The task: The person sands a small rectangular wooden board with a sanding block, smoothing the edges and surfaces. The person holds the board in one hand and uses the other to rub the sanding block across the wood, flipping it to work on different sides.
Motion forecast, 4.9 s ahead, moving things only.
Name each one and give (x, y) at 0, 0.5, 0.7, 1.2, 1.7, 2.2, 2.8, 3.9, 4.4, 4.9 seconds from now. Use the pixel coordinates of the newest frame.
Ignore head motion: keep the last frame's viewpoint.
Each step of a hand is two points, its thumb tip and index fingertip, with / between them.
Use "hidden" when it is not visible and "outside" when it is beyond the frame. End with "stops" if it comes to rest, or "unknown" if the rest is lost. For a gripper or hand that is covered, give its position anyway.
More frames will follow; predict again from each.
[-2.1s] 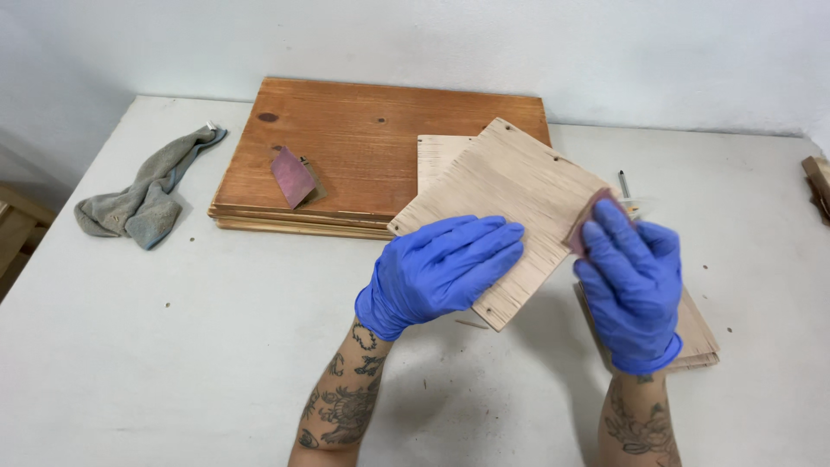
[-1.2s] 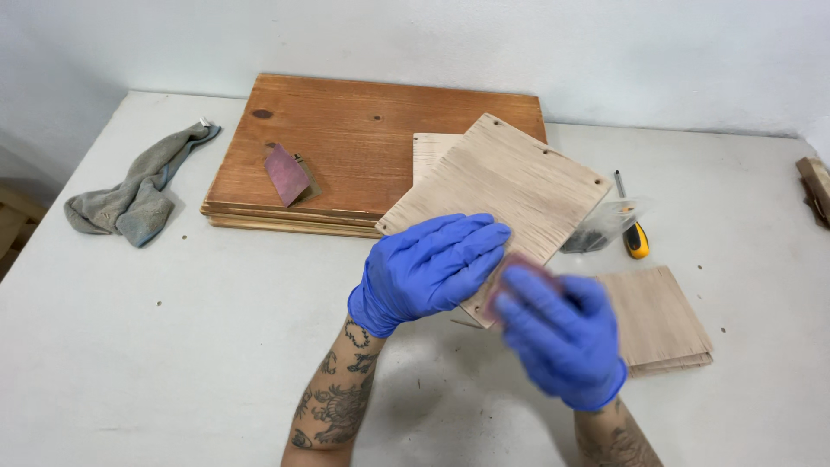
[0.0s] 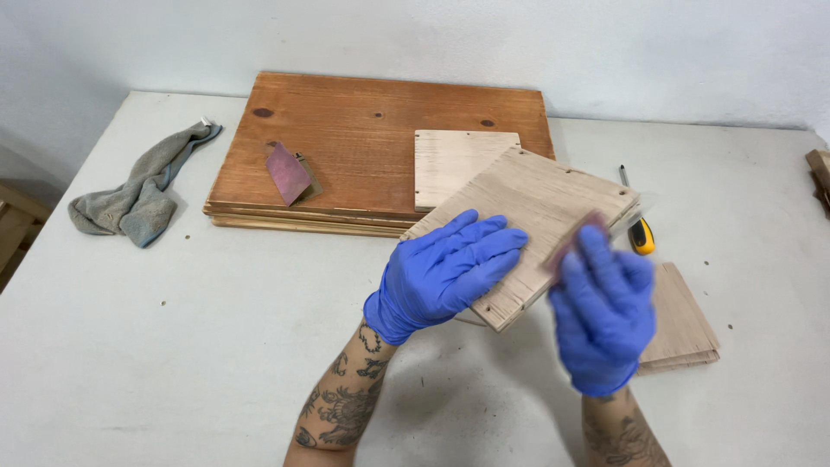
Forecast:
light plywood board with drilled holes: (516, 231) (527, 237) (533, 242) (539, 247) (551, 239) (575, 264) (574, 261) (574, 257) (564, 252) (574, 247)
purple sanding block: (578, 246) (543, 284) (595, 253) (628, 236) (590, 235) (593, 253) (602, 243) (547, 289) (617, 238) (683, 216)
left hand: (490, 270)/(515, 258) (496, 277)/(522, 256) (498, 284)/(524, 261) (504, 290)/(526, 263) (507, 265)/(531, 240) (547, 297)/(553, 254) (546, 295)/(551, 253) (534, 289)/(545, 248) (528, 280)/(511, 248) (522, 276)/(520, 239)
right hand: (558, 279)/(569, 258) (545, 309)/(549, 290) (567, 297)/(571, 271) (583, 280)/(596, 258) (560, 275)/(564, 252) (572, 288)/(585, 269) (565, 290)/(576, 269) (545, 310)/(556, 286) (576, 261)/(590, 236) (638, 239)/(655, 219)

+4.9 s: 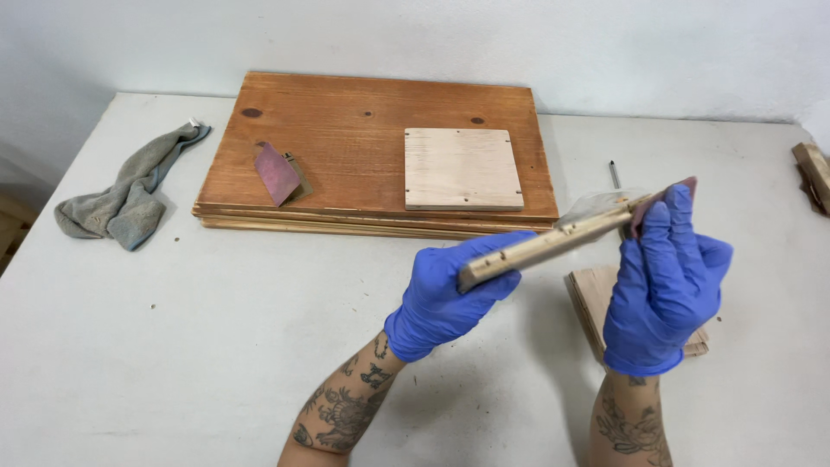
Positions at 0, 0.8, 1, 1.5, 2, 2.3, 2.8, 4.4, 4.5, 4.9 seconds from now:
light plywood board with drilled holes: (558, 241) (494, 227) (498, 232) (500, 230) (497, 222) (517, 226) (512, 200) (486, 238) (486, 244) (512, 246)
purple sanding block: (663, 209) (582, 240) (610, 225) (539, 269) (512, 281) (563, 233) (671, 218) (486, 338) (482, 338) (514, 291)
left hand: (508, 271)/(505, 234) (476, 265)/(499, 263) (475, 267)/(500, 261) (477, 269)/(503, 250) (468, 251)/(505, 237) (477, 251)/(512, 232) (467, 233)/(450, 205) (439, 219)/(434, 195) (442, 224)/(438, 198) (481, 256)/(476, 229)
right hand: (620, 232)/(635, 212) (575, 270)/(572, 248) (570, 261)/(588, 235) (535, 298)/(533, 280) (511, 307)/(507, 283) (552, 272)/(551, 244) (645, 242)/(678, 213) (479, 359)/(481, 329) (471, 350)/(471, 318) (511, 339)/(507, 316)

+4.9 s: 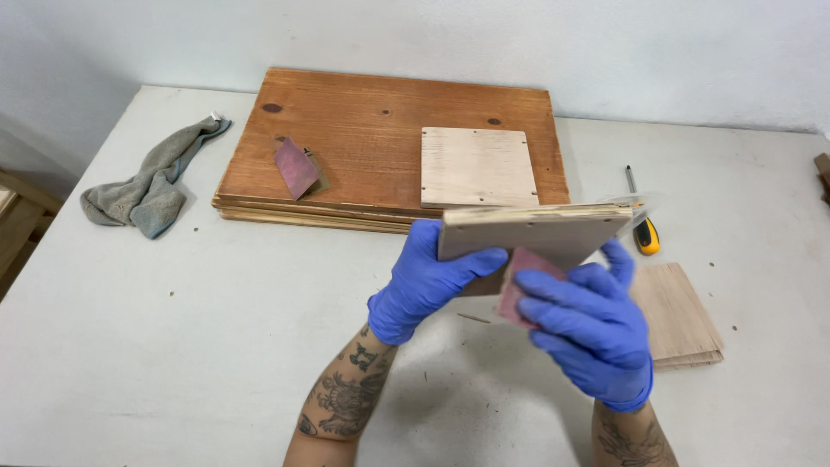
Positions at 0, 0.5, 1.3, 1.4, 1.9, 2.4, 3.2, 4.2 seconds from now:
light plywood board with drilled holes: (532, 243) (559, 247) (516, 230) (470, 206) (475, 288) (424, 331) (435, 335) (433, 345)
purple sanding block: (532, 288) (605, 239) (629, 223) (592, 225) (564, 295) (542, 347) stops
light square plywood board: (656, 313) (656, 313) (656, 313) (656, 313) (656, 313) (656, 313) (658, 313) (498, 332)
left hand: (500, 252)/(495, 225) (538, 274)/(536, 232) (487, 240)/(471, 209) (445, 214)/(424, 199) (441, 257)/(419, 222) (402, 298)/(390, 270) (458, 320)/(453, 280) (468, 350)/(459, 320)
right hand: (528, 335)/(524, 312) (584, 269)/(607, 243) (597, 239)/(632, 207) (568, 249)/(593, 221) (528, 352)/(531, 317) (648, 324)/(714, 303) (594, 334)/(633, 311) (548, 370)/(579, 319)

